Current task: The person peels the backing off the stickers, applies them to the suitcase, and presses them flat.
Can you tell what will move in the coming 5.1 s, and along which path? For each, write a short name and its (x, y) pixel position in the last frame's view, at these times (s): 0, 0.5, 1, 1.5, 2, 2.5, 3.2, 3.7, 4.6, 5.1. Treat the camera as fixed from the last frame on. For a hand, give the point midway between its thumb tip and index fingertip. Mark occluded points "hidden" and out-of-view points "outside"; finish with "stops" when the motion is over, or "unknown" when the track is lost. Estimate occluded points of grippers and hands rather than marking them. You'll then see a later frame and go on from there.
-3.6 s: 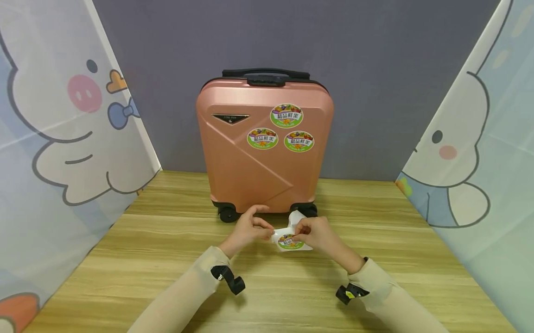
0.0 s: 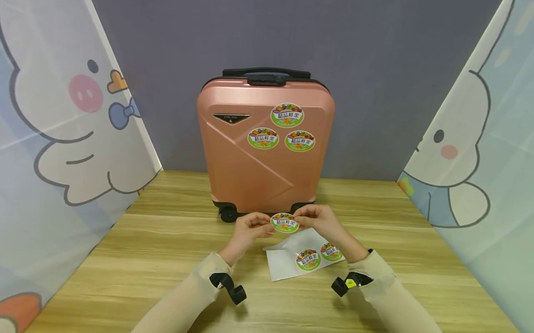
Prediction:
oval fruit sticker: (285, 223) (279, 215) (271, 207) (262, 198) (256, 191) (250, 183) (243, 172) (242, 167) (240, 162) (240, 162)
left hand: (271, 227) (265, 221) (256, 212) (247, 203) (241, 198) (236, 194) (230, 184) (225, 178) stops
right hand: (295, 222) (290, 215) (283, 205) (277, 197) (277, 189) (271, 182) (264, 172) (262, 168) (256, 172) (257, 171)

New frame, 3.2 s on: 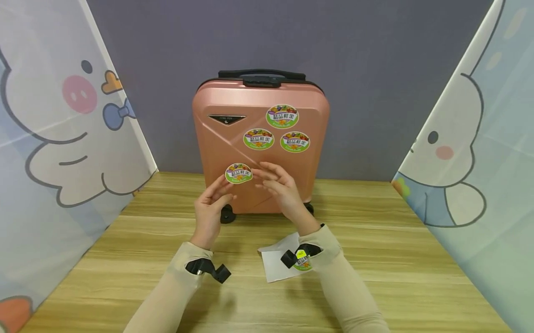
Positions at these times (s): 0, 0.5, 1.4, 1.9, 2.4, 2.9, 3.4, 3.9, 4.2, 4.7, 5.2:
oval fruit sticker: (239, 173) (237, 168) (236, 163) stops
left hand: (225, 185) (220, 179) (219, 178) (218, 179) (225, 180) (236, 163) (234, 154) (227, 161) (229, 168) (244, 186) (262, 205)
right hand: (260, 173) (257, 169) (252, 173) (252, 172) (255, 171) (260, 172) (260, 175) (265, 177) (267, 180) (274, 189) (283, 204)

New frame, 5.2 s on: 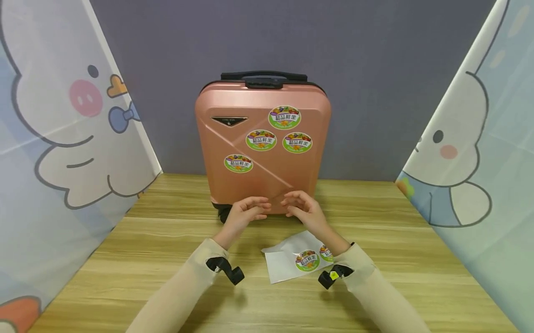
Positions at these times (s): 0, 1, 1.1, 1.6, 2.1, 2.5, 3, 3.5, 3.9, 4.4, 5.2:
oval fruit sticker: (307, 261) (307, 261) (307, 261) (308, 261) (304, 256) (303, 252) (306, 247) (306, 250) (306, 252) (308, 255) (305, 251)
oval fruit sticker: (328, 253) (328, 253) (328, 253) hidden hidden hidden hidden hidden hidden hidden (313, 229)
left hand: (265, 206) (290, 240) (292, 244) (296, 256) (292, 249) (291, 247) (291, 246) (291, 248) (291, 248) (291, 250) (286, 248)
right hand: (286, 204) (307, 233) (307, 236) (308, 245) (307, 249) (305, 247) (307, 243) (307, 246) (310, 249) (312, 252) (314, 250)

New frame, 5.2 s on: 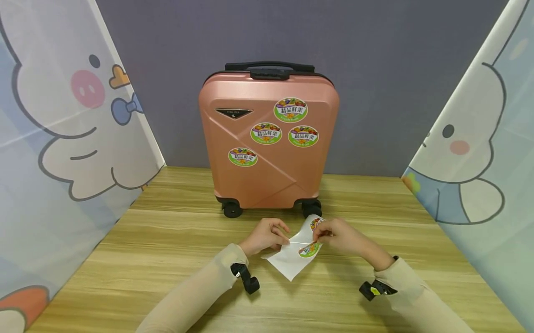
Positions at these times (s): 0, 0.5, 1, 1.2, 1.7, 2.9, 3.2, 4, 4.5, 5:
white sticker backing sheet: (298, 251) (296, 253) (289, 250) (285, 248) (279, 244) stops
oval fruit sticker: (310, 248) (317, 250) (314, 244) (310, 240) (304, 234) (297, 228) (296, 228) (288, 205) (284, 188) (282, 175)
oval fruit sticker: (319, 225) (319, 229) (313, 237) (311, 240) (304, 248) stops
left hand: (290, 244) (288, 242) (282, 237) (280, 234) (272, 231) (284, 229) (284, 231) (272, 207) (265, 194) (260, 182)
right hand: (318, 246) (322, 243) (321, 239) (318, 235) (316, 231) (311, 229) (310, 228) (303, 207) (307, 191) (309, 181)

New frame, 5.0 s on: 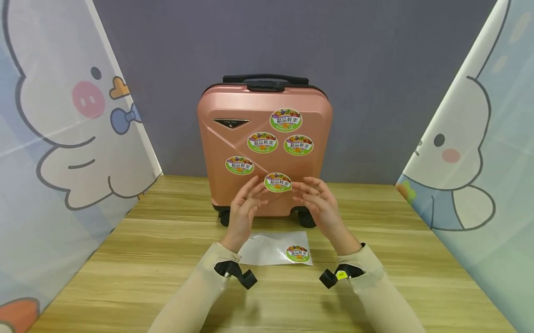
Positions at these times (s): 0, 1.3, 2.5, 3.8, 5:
oval fruit sticker: (278, 182) (275, 169) stops
left hand: (256, 189) (251, 179) (250, 177) (268, 185) (262, 179)
right hand: (304, 188) (299, 181) (291, 183) (293, 174) (296, 176)

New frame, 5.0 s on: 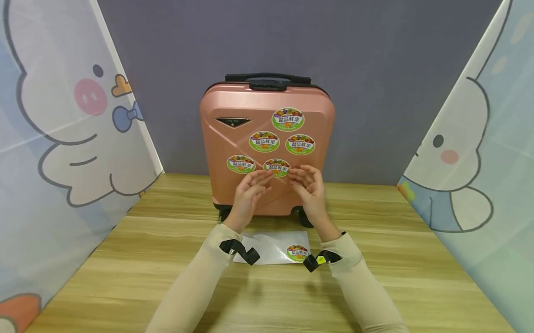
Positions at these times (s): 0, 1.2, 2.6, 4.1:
oval fruit sticker: (298, 253) (298, 253) (292, 249) (299, 242)
left hand: (264, 179) (281, 217) (287, 248) (286, 231)
right hand: (297, 175) (303, 214) (302, 251) (298, 240)

